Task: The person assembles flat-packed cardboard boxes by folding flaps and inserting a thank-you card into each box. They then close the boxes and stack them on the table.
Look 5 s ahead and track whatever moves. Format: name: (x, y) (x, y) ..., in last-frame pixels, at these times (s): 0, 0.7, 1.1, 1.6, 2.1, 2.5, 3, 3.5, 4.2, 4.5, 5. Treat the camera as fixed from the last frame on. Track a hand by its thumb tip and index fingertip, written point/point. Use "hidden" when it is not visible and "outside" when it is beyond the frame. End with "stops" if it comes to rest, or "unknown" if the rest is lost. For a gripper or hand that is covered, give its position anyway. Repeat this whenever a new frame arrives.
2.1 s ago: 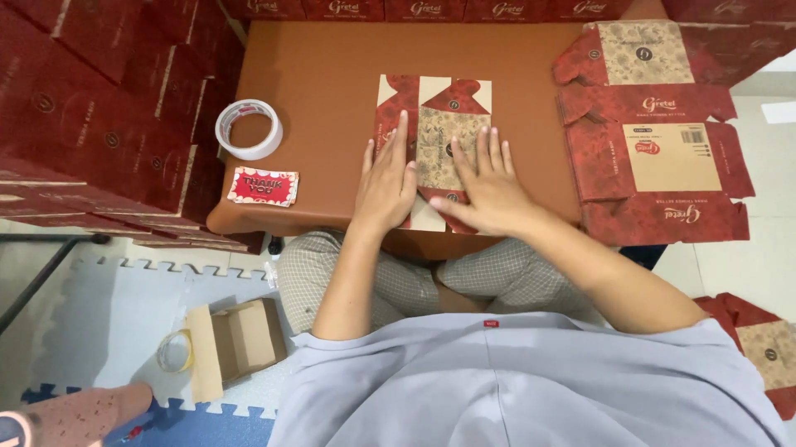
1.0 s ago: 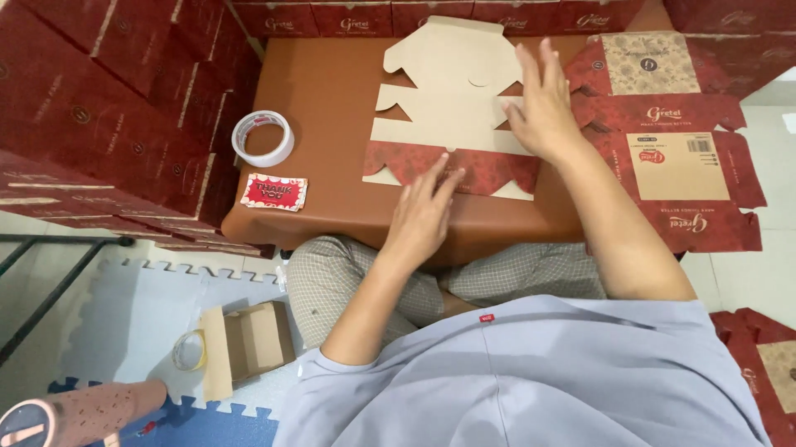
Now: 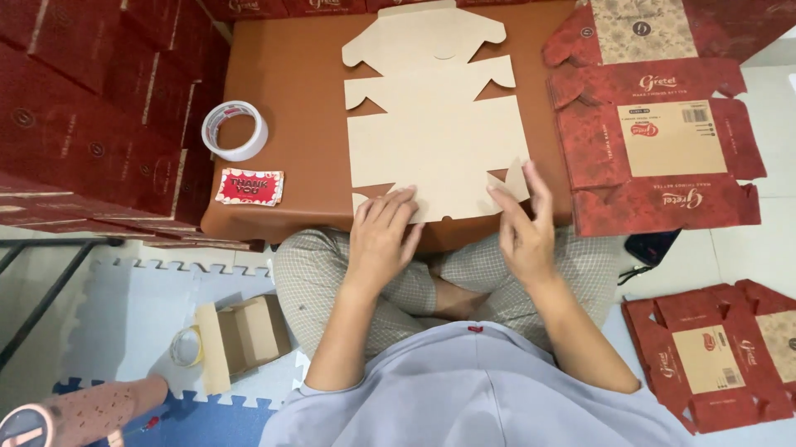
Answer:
red and tan cardboard box: (435, 127) (433, 127) (433, 128) (426, 126) (427, 125) (424, 125) (424, 124) (424, 125) (418, 120) stops
left hand: (424, 223)/(419, 208) (453, 197)/(434, 175) (458, 192)/(448, 144) (461, 193)/(445, 127) (462, 193)/(453, 152) (461, 193)/(452, 153) (462, 189)/(450, 148) (463, 191)/(453, 151) (463, 190)/(450, 148) (455, 187)/(451, 148) (451, 192)/(444, 162)
right hand: (510, 205)/(491, 192) (489, 225)/(469, 207) (481, 192)/(489, 179) (485, 197)/(473, 172) (479, 124)/(461, 111) (468, 119)/(473, 95) (473, 103)/(461, 87) (458, 73)/(470, 53) (434, 41)/(448, 12) (436, 66)/(450, 33) (458, 188)/(463, 143)

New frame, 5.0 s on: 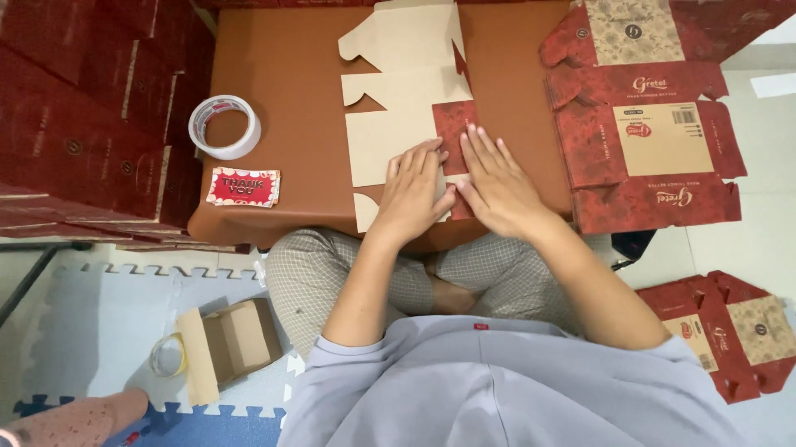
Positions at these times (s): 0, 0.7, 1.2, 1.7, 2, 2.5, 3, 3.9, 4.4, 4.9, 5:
red and tan cardboard box: (417, 124) (419, 126) (424, 124) (422, 123) (423, 120) (433, 115) (432, 120) (432, 118) stops
left hand: (452, 192)/(445, 160) (377, 229)/(342, 195) (436, 241)/(430, 207) (418, 211)/(415, 181) (413, 210)/(391, 179) (416, 205)/(412, 165) (414, 158)/(415, 130) (417, 137)/(394, 97) (417, 138)/(398, 90) (423, 99)/(407, 72) (424, 101)/(410, 73)
right hand: (458, 187)/(462, 141) (451, 219)/(440, 197) (443, 225)/(440, 194) (447, 215)/(438, 196) (454, 204)/(447, 191) (429, 226)/(439, 184) (424, 223)/(434, 170) (425, 222)/(433, 172) (426, 222)/(435, 172) (429, 218)/(440, 169) (429, 219)/(441, 170)

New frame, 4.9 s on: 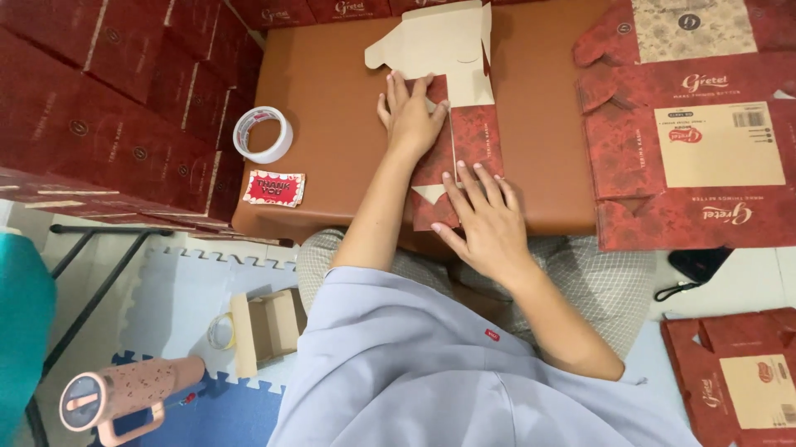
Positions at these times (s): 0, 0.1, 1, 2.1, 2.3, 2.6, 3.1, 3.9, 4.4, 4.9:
red and tan cardboard box: (451, 120) (453, 120) (450, 119) (448, 126) (445, 125) (443, 124) (437, 122) (453, 119) (426, 135) (433, 133)
left hand: (444, 103)/(430, 76) (445, 105)/(434, 78) (425, 55)/(421, 27) (479, 162)/(475, 143) (475, 164)/(474, 161) (475, 163)/(474, 163) (490, 167)/(487, 165) (410, 174)/(416, 146) (420, 239)/(418, 237) (394, 211)/(392, 208)
right hand: (433, 222)/(446, 174) (434, 222)/(447, 175) (446, 228)/(436, 186) (560, 189)/(577, 156) (546, 182)/(540, 179) (526, 172)/(523, 174) (518, 166)/(507, 166) (542, 212)/(544, 208) (468, 205)/(460, 199) (436, 189)/(431, 188)

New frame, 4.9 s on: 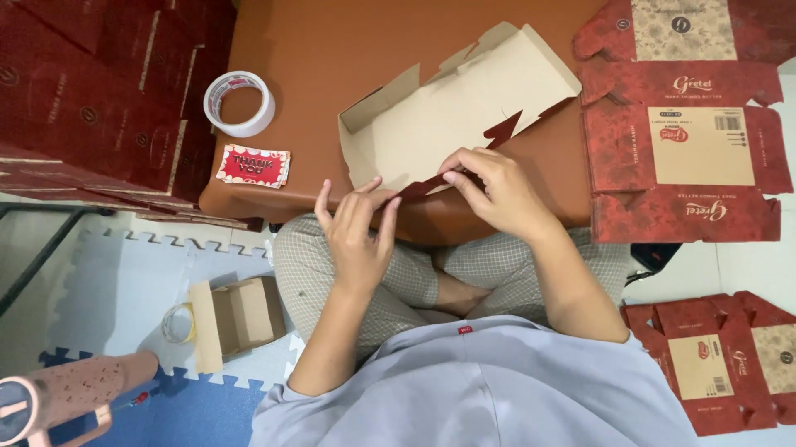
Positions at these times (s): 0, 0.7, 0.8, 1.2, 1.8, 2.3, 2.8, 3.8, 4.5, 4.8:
red and tan cardboard box: (445, 118) (446, 119) (448, 120) (445, 119) (431, 121) (436, 118) (480, 119) (479, 115) (476, 119) (464, 111)
left hand: (399, 200)/(398, 196) (416, 183)/(409, 167) (415, 185)/(410, 172) (414, 183)/(410, 180) (417, 186)/(413, 184) (373, 176)/(351, 133) (431, 168)/(439, 130) (436, 130)/(438, 125) (461, 201)/(458, 174) (420, 178)/(418, 153)
right hand: (443, 178)/(438, 177) (499, 140)/(480, 120) (520, 138)/(516, 103) (494, 148)/(491, 155) (454, 159)/(445, 163) (510, 151)/(483, 144) (478, 194)/(475, 178) (478, 173)/(467, 168) (494, 181)/(506, 146) (469, 185)/(484, 149)

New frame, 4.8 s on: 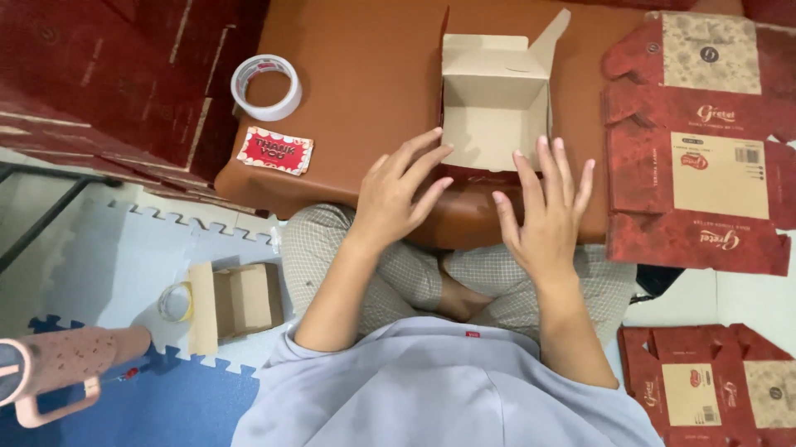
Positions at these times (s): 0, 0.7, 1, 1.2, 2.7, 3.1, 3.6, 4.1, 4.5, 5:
red and tan cardboard box: (495, 118) (495, 118) (495, 118) (495, 118) (498, 109) (501, 99) (508, 114) (506, 130) (510, 130) (512, 125)
red thank-you card: (275, 150) (264, 149) (260, 146) (258, 142) (483, 131) (483, 131) (483, 131) (483, 131) hidden hidden
left hand: (449, 178)/(451, 152) (250, 161)/(247, 144) (238, 152)/(240, 146) (234, 140)/(235, 139) (467, 88)/(460, 100) (460, 25)/outside (439, 99)/(441, 85) (446, 138)/(427, 85) (447, 136)/(457, 90) (446, 158)/(448, 123)
right hand: (496, 189)/(516, 155) (286, 174)/(279, 160) (285, 161)/(290, 161) (283, 152)/(285, 143) (541, 29)/(552, 38) (595, 23)/outside (581, 101)/(600, 71) (556, 137)/(575, 92) (559, 140)/(570, 99) (585, 154)/(580, 122)

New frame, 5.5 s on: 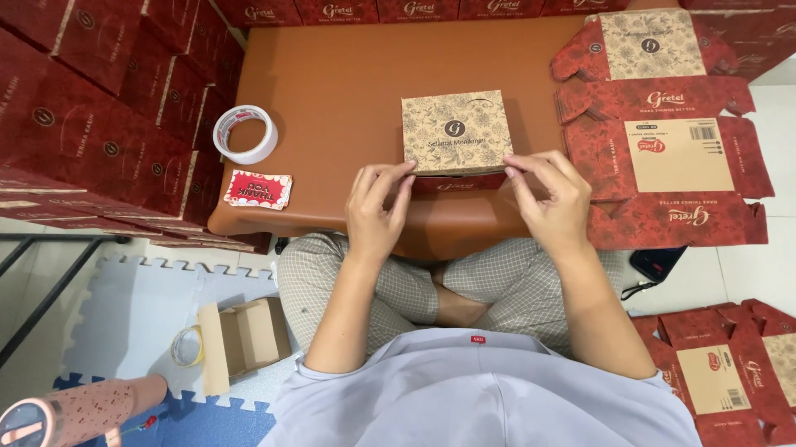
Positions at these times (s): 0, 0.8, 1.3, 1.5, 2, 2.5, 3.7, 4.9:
red and tan cardboard box: (455, 139) (444, 110) outside outside outside outside hidden hidden
flat red box blank: (665, 132) (665, 132) (665, 132) (665, 132) (665, 132) (665, 132) (665, 132) (665, 108)
left hand: (413, 179)/(415, 166) (403, 162)/(392, 129) outside outside outside outside (546, 210)/(549, 162) (586, 216)/(563, 137)
right hand: (508, 167)/(503, 160) (476, 179)/(493, 138) outside outside outside outside (582, 239)/(600, 203) (741, 176)/(743, 151)

